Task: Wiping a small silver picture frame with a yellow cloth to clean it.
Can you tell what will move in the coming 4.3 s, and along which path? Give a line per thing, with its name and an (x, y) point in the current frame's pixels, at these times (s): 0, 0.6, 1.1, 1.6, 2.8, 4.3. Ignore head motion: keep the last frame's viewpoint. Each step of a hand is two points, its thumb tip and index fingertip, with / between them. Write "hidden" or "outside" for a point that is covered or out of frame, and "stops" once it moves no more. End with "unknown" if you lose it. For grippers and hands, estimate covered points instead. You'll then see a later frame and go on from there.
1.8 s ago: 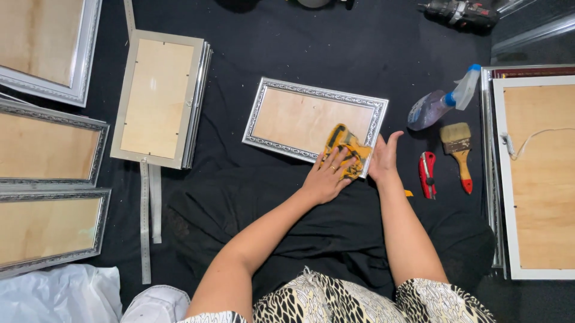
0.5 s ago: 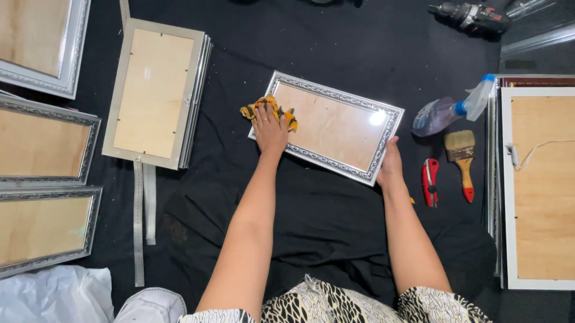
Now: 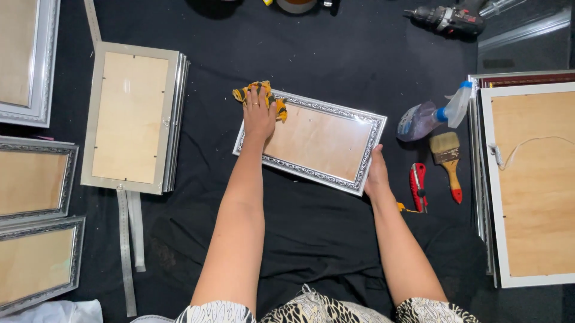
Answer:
yellow cloth with black stripes: (260, 100) (343, 116) (367, 131) (253, 122) (274, 139) (342, 167)
left hand: (274, 102)/(262, 88) (358, 125)/(353, 108) (374, 153)/(382, 136) (265, 132)/(260, 116) (292, 146)/(279, 133) (238, 143)/(230, 141)
right hand: (378, 141)/(362, 140) (380, 143)/(358, 138) (394, 147)/(368, 136) (398, 146)/(367, 137) (404, 145)/(369, 137) (339, 169)/(376, 143)

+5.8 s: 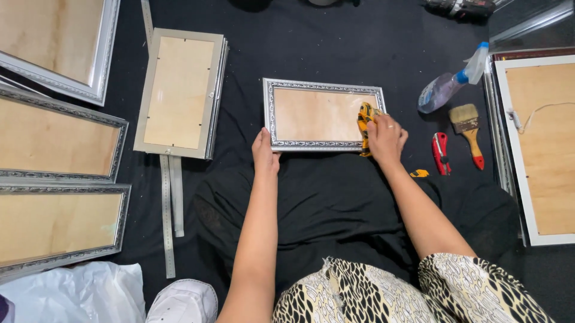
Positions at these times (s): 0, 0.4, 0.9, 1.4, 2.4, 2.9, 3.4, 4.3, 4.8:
yellow cloth with black stripes: (368, 127) (372, 121) (301, 115) (355, 102) (380, 93) (283, 111) (379, 117) (309, 133) (280, 129)
left hand: (263, 126)/(269, 125) (268, 120)/(270, 120) (257, 120)/(265, 122) (266, 119)/(273, 128) (269, 119)/(272, 127) (264, 120)/(272, 129) (265, 121)/(271, 130) (250, 115)/(274, 114) (248, 114)/(276, 111)
right hand: (369, 122)/(375, 117) (357, 120)/(362, 113) (293, 129)/(293, 113) (337, 110)/(347, 100) (369, 96)/(379, 90) (276, 131)/(276, 113) (372, 122)/(382, 120) (315, 155)/(312, 142) (280, 156)/(273, 137)

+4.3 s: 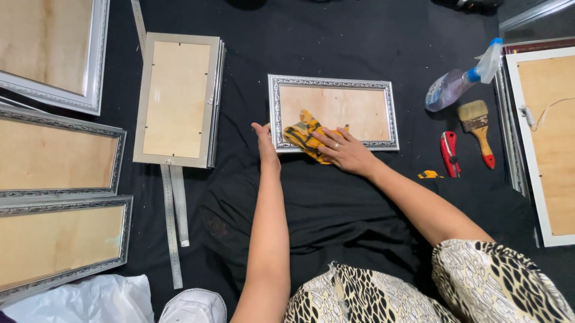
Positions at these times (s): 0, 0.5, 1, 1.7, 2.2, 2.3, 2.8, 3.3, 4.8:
small silver picture frame: (333, 114) (333, 113) (330, 114) (333, 113) (333, 108) (333, 108) stops
yellow cloth with black stripes: (313, 137) (284, 134) (375, 125) (387, 113) (378, 97) (360, 95) (294, 83) (285, 117) (357, 103)
left hand: (252, 122)/(276, 119) (250, 121)/(278, 115) (268, 120)/(271, 115) (274, 119)/(271, 114) (274, 116)/(272, 112) (273, 116)/(271, 112) (266, 114)/(273, 111) (243, 113)/(271, 100) (248, 114)/(275, 102)
right hand: (320, 159)/(316, 146) (284, 162)/(276, 143) (366, 131)/(379, 131) (384, 106)/(394, 102) (363, 86)/(371, 79) (345, 84)/(352, 75) (274, 89)/(275, 70) (275, 135)/(272, 114) (336, 109)/(349, 103)

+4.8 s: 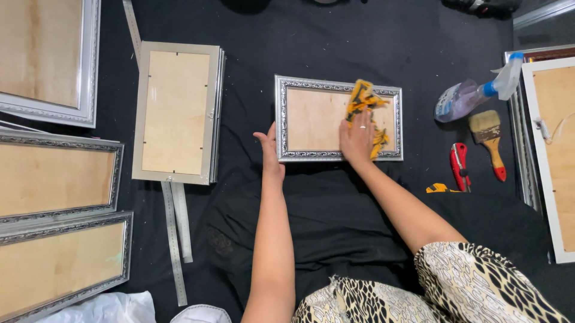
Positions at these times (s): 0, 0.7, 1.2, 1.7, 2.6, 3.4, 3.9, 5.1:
small silver picture frame: (340, 119) (339, 120) (340, 120) (340, 117) (342, 116) (339, 122) (342, 122) (357, 135)
yellow cloth with black stripes: (365, 115) (329, 127) (392, 130) (396, 111) (365, 114) (301, 136) (358, 125) (302, 137)
left hand: (251, 132)/(279, 116) (277, 126)/(279, 117) (277, 127)/(278, 115) (275, 128)/(274, 116) (259, 126)/(277, 116) (258, 130)/(282, 121) (291, 137)/(261, 123) (268, 138)/(276, 142)
right hand: (342, 121)/(356, 113) (319, 141)/(330, 127) (389, 132)/(402, 131) (383, 100)/(398, 92) (352, 121)/(359, 106) (308, 166)/(303, 141) (354, 149)/(351, 127) (292, 144)/(289, 142)

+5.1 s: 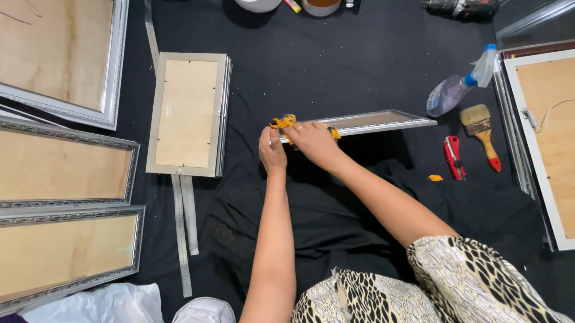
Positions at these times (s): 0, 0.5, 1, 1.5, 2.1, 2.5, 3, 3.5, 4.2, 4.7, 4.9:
small silver picture frame: (352, 126) (353, 122) (353, 119) (352, 116) (329, 116) (321, 113) (316, 115) (353, 98) (346, 101) (337, 104) (341, 101)
yellow cloth with black stripes: (301, 128) (376, 115) (304, 120) (403, 107) (390, 103) (385, 89) (396, 107) (492, 89) (363, 95) (378, 98) (387, 94)
left hand: (270, 130)/(278, 135) (267, 124)/(279, 130) (270, 115)/(277, 126) (268, 113)/(278, 125) (343, 114)/(343, 104) (330, 106)/(329, 102) (313, 106)/(316, 102) (320, 95)/(320, 93) (314, 104)/(315, 92) (302, 104)/(301, 96) (307, 99)/(306, 92)
right hand: (292, 135)/(289, 132) (352, 128)/(362, 117) (288, 126)/(292, 123) (401, 115)/(403, 103) (386, 109)/(392, 96) (387, 107)/(397, 95) (417, 91)/(402, 79) (560, 32)/(533, 19) (374, 90)/(362, 61) (382, 93)/(385, 69) (405, 82)/(400, 72)

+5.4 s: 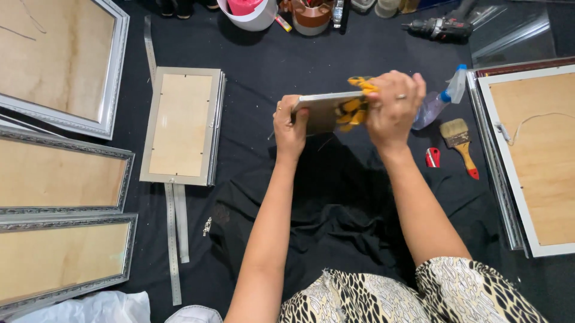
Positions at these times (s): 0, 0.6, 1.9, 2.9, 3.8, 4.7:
small silver picture frame: (334, 111) (345, 105) (338, 97) (314, 92) (342, 119) (344, 120)
yellow cloth with black stripes: (358, 103) (383, 97) (404, 85) (367, 107) (351, 118) (346, 116)
left hand: (306, 110)/(307, 105) (325, 97)/(320, 96) (292, 89)/(295, 87) (261, 103)/(256, 98) (261, 108)/(281, 111) (263, 110)/(281, 110)
right hand: (368, 97)/(373, 83) (408, 81)/(403, 82) (439, 70)/(424, 68) (373, 96)/(374, 88) (357, 118)/(354, 111) (328, 107)/(332, 110)

